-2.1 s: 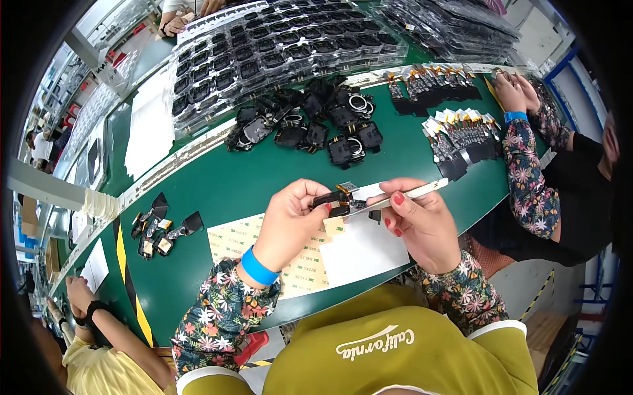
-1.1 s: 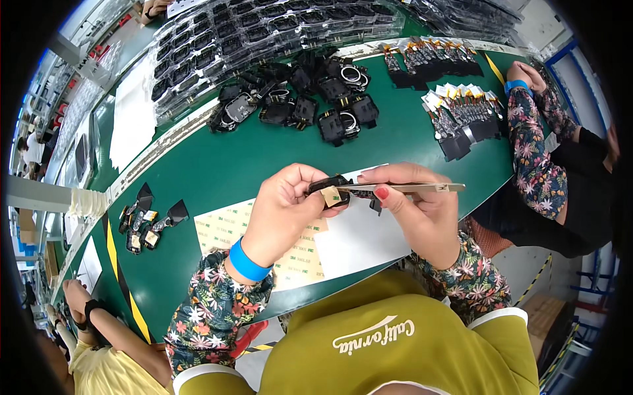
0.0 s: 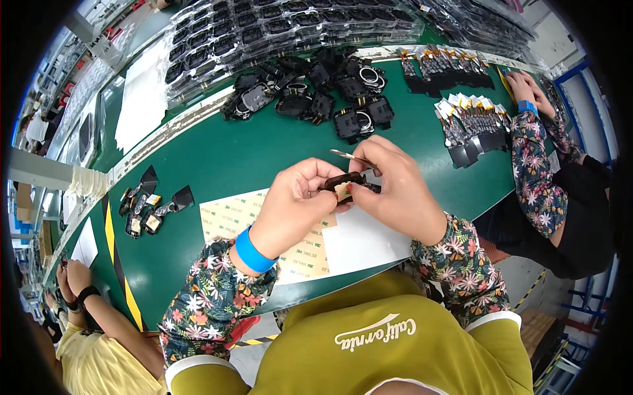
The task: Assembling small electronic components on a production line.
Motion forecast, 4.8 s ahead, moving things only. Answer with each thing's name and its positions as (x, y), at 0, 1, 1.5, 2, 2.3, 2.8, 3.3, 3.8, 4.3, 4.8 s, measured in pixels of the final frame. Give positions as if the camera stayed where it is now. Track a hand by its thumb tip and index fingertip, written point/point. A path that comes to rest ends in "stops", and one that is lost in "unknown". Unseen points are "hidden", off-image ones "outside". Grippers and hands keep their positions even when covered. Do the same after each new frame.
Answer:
metal tweezers: (354, 159) (354, 231) (346, 222) (348, 210) (366, 190) (379, 202) (368, 200) (420, 122) (444, 123) (377, 155)
black plastic module with flex cable: (342, 185) (152, 222) (136, 225) (124, 228) stops
black plastic module: hidden hidden hidden hidden hidden (282, 108) (273, 117) (260, 109) (329, 161) (335, 184)
flex cable with black tab: hidden hidden hidden hidden hidden hidden hidden hidden (455, 116) (377, 174)
left hand: (339, 189)/(344, 179) (162, 219)/(150, 199) (147, 193)/(132, 176) (279, 97)/(265, 71) (307, 109)/(291, 82) (295, 136)/(294, 112) (272, 133)/(272, 111) (249, 123)/(247, 100) (331, 169)/(339, 129) (330, 187)/(341, 169)
right hand: (359, 184)/(364, 169) (362, 215)/(335, 206) (358, 201)/(331, 192) (355, 199)/(339, 190) (377, 181)/(356, 172) (382, 183)/(360, 174) (375, 182)/(358, 171) (423, 128)/(429, 120) (455, 130)/(458, 127) (395, 170)/(383, 148)

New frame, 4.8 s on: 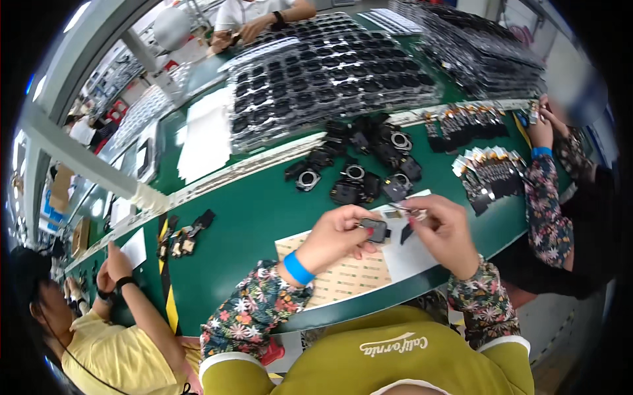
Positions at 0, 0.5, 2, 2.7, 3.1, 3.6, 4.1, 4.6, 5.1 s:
metal tweezers: (405, 208) (394, 257) (439, 238) (434, 234) (435, 229) (429, 224) (427, 238) (421, 246) (396, 230)
left hand: (368, 233)/(378, 219) (367, 234)/(382, 224) (364, 221)/(367, 215) stops
right hand: (419, 220)/(410, 203) (409, 250)/(391, 233) (431, 237)/(421, 234) (425, 233)/(417, 228) (437, 223)/(424, 219) (426, 220)/(416, 212) (416, 234)/(408, 222) (410, 242)/(403, 230) (396, 234)/(398, 222)

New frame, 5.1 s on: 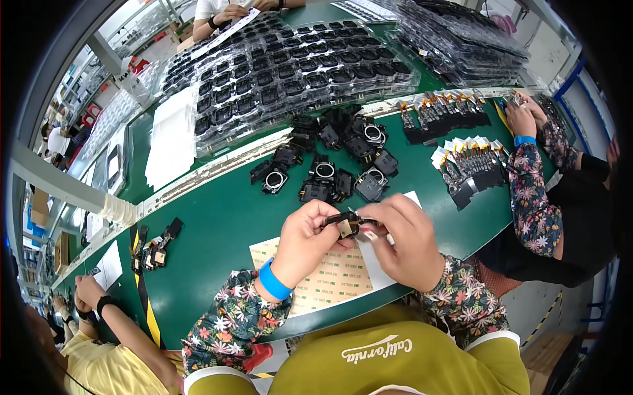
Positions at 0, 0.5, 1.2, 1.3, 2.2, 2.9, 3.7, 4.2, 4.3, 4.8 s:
metal tweezers: (369, 232) (352, 211) (353, 230) (351, 230) (355, 208) (358, 214) hidden hidden hidden (346, 227)
black plastic module: (342, 223) (347, 225) (203, 233) (183, 254) (168, 265) stops
flex cable with black tab: (368, 222) (371, 226) (231, 219) (198, 233) (180, 242) stops
left hand: (337, 225)/(341, 219) (345, 230)/(349, 222) (212, 233)/(204, 220) (191, 253)/(180, 240) (288, 359)/(288, 362) (261, 360)/(257, 363) (275, 343)/(270, 346) (339, 311)/(329, 310) (359, 317)/(347, 314) (370, 276)/(374, 264)
right hand: (369, 236)/(370, 224) (358, 226)/(361, 216) (358, 231)/(355, 222) (355, 231)/(353, 223) (361, 209)/(363, 207) (363, 214)/(362, 211) (358, 201)/(363, 199) (361, 199)/(362, 197) (361, 202)/(359, 199) (362, 224)/(357, 217)

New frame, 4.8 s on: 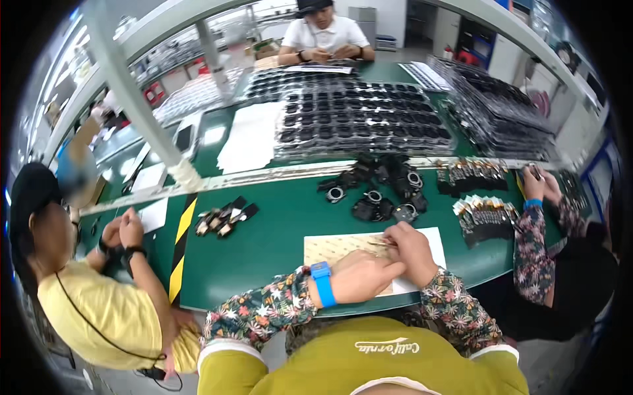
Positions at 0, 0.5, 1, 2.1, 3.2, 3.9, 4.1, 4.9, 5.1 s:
metal tweezers: (384, 244) hidden hidden (465, 224) (405, 240) (385, 277) (383, 278) (433, 237) (431, 239)
black plastic module: (326, 185) hidden hidden (374, 245) (378, 255) (381, 255) (381, 255) (376, 264) (376, 263)
flex cable with black tab: hidden hidden hidden (470, 219) (413, 253) (402, 262) (400, 261) (398, 280) (400, 280)
left hand: (395, 280)/(400, 271) (341, 181)/(340, 177) (339, 173)/(340, 167) (376, 250)/(387, 232) (375, 258)/(382, 251) (374, 263)/(384, 255) (375, 263)/(384, 255) (370, 266)/(379, 261) (373, 265)/(378, 258)
right hand: (396, 245)/(394, 238) (402, 245)/(397, 238) (402, 235)/(401, 230) (461, 226)/(466, 221) (415, 251)/(414, 243) (406, 274)/(390, 256) (405, 277)/(388, 257) (428, 233)/(416, 238) (424, 237)/(417, 239)

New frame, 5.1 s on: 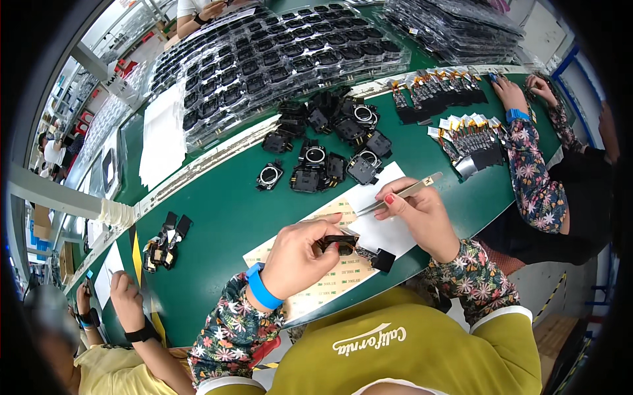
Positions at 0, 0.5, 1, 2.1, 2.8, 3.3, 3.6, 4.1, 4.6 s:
metal tweezers: (401, 195) (395, 194) (397, 193) (400, 212) (400, 218) (391, 265) (379, 271) (341, 202) (340, 212)
black plastic module: (338, 243) (339, 241) (339, 243) (332, 223) (334, 225) (331, 226) (332, 222) (329, 219) (323, 223)
flex cable with black tab: (374, 256) (374, 255) (376, 260) (364, 219) (364, 217) (362, 221) (360, 220) (360, 211) (352, 219)
left hand: (335, 247)/(339, 237) (333, 245)/(338, 235) (336, 244)/(342, 234) (328, 230)/(338, 219) (327, 234)/(336, 219) (331, 228)/(336, 218) (328, 228)/(337, 219) (331, 226)/(336, 211) (330, 228)/(334, 214)
right hand: (389, 195)/(381, 198) (387, 192)/(376, 190) (391, 188)/(379, 187) (383, 212)/(373, 204) (379, 220)/(370, 210) (371, 253)/(353, 246) (359, 261)/(348, 256) (349, 217)/(348, 200) (345, 218)/(344, 203)

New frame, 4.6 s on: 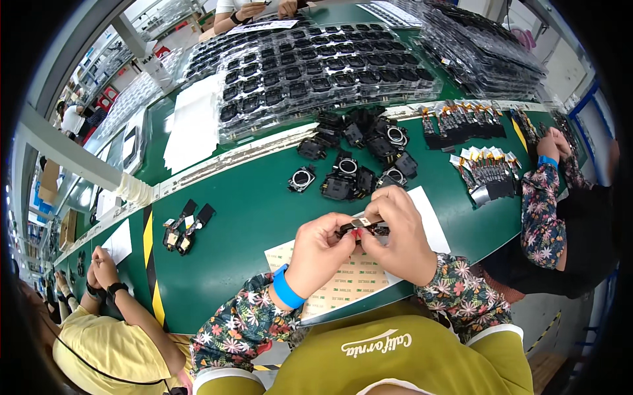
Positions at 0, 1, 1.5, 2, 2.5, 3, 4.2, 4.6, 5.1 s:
metal tweezers: (366, 221) (362, 235) (361, 241) (354, 242) (354, 243) (357, 245) (351, 235) (385, 228) (457, 175)
black plastic module: (352, 229) (249, 242) (208, 245) (208, 245) (208, 245) (208, 245) (208, 245) hidden hidden
flex cable with black tab: (379, 229) (289, 231) (236, 230) (236, 230) (236, 230) (236, 230) (236, 230) hidden hidden
right hand: (370, 228)/(372, 214) (373, 242)/(362, 235) (369, 241)/(359, 233) (365, 242)/(357, 234) (366, 241)/(360, 232) (368, 245)/(359, 236) (359, 241)/(351, 232) (385, 232)/(382, 225) (464, 183)/(467, 178)

